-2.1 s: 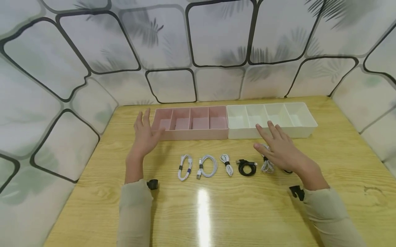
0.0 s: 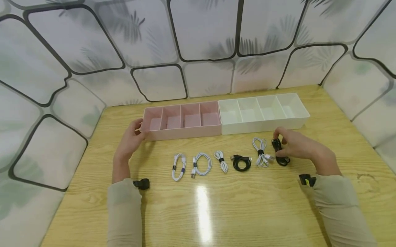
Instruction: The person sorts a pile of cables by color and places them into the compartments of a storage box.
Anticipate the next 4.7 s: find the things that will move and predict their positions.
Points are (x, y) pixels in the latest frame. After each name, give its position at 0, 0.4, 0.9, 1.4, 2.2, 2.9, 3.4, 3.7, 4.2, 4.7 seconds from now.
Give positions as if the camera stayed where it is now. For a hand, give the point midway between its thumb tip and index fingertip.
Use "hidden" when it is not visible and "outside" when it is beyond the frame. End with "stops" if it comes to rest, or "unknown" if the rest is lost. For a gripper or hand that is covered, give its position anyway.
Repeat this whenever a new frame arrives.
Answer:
black bundled cable: (281, 152) (281, 153) (283, 151) (278, 145) (272, 140) (266, 139) (259, 136) (257, 136) (249, 139) (240, 140)
right hand: (274, 147) (271, 150) (274, 148) (275, 141) (274, 136) (270, 135) (265, 134) (263, 135) (256, 136) (247, 137)

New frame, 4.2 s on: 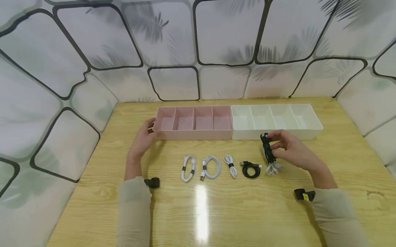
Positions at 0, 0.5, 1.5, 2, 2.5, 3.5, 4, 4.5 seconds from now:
black bundled cable: (267, 148) (259, 148) (243, 139) (240, 136) (237, 127) (229, 121) stops
right hand: (269, 144) (260, 143) (246, 135) (243, 132) (240, 124) (230, 116) (227, 115) (225, 115)

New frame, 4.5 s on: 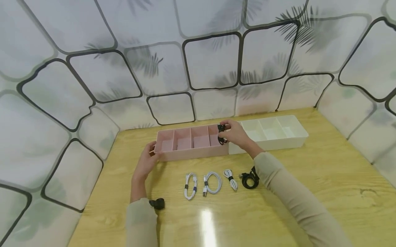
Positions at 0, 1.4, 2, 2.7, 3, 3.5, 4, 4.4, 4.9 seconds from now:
right hand: (218, 129) (229, 128) (245, 130) (252, 134) (253, 138) (252, 141) (247, 153) (246, 159) (243, 169)

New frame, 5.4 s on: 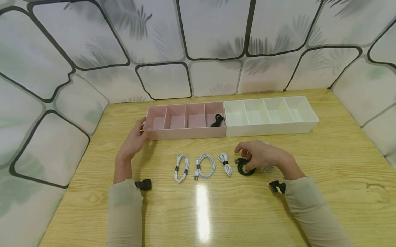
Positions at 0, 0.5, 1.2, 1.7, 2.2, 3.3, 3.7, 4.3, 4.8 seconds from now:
black round coiled cable: (246, 167) (246, 166) (246, 163) (245, 158) (244, 157) (241, 145) (239, 143) (237, 135) (235, 133)
right hand: (240, 161) (242, 162) (242, 158) (239, 153) (239, 151) (238, 139) (237, 138) (237, 131) (235, 129)

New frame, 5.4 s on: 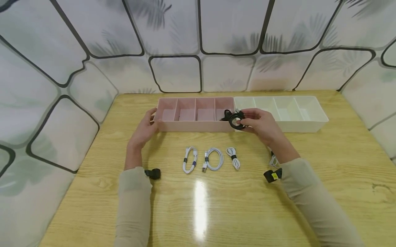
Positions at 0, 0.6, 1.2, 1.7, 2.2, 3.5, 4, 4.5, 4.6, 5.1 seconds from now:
black round coiled cable: (237, 120) (226, 116) (221, 114) (218, 113) (216, 112) (205, 118) stops
right hand: (240, 116) (229, 110) (225, 108) (222, 107) (219, 105) (220, 106) (220, 105) (221, 104) (222, 104) (228, 103)

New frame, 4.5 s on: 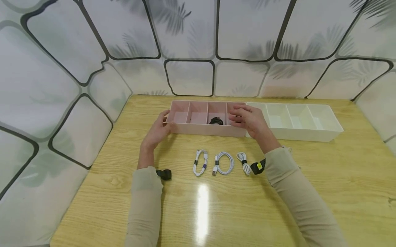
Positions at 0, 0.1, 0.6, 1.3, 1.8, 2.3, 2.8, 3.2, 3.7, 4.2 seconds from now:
right hand: (233, 108) (235, 108) (241, 108) (256, 115) (273, 113) (290, 114) (300, 128) (298, 142) (288, 152) (283, 157)

